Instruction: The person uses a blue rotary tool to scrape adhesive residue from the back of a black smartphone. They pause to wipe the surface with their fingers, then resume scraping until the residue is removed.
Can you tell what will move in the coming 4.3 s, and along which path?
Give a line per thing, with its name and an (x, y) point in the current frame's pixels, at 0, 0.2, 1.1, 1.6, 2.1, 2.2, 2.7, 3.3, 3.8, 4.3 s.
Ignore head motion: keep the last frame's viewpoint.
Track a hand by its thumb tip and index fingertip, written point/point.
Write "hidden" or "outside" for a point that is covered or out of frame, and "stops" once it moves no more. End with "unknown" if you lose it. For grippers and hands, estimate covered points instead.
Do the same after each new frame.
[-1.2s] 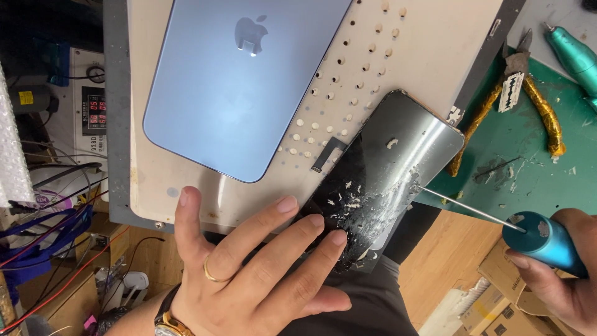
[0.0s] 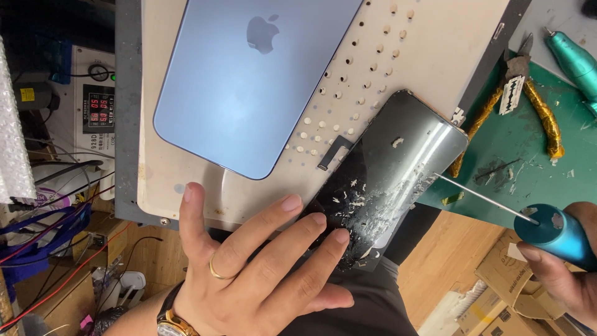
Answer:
blue rotary tool with thin metal shaft: (550, 231) (546, 233) (486, 293) (507, 270) (525, 250) (528, 248) (534, 241) (533, 242) (553, 251) outside
left hand: (352, 305)/(340, 237) (352, 304)/(340, 237) outside/(358, 284) outside/(260, 301) (271, 330)/(281, 239) (270, 330)/(282, 240) (273, 327)/(285, 243) (293, 322)/(289, 241) (295, 323)/(290, 242) (315, 334)/(311, 319)
right hand: (517, 253)/(548, 222) (516, 255)/(548, 221) (472, 316)/(496, 261) unknown

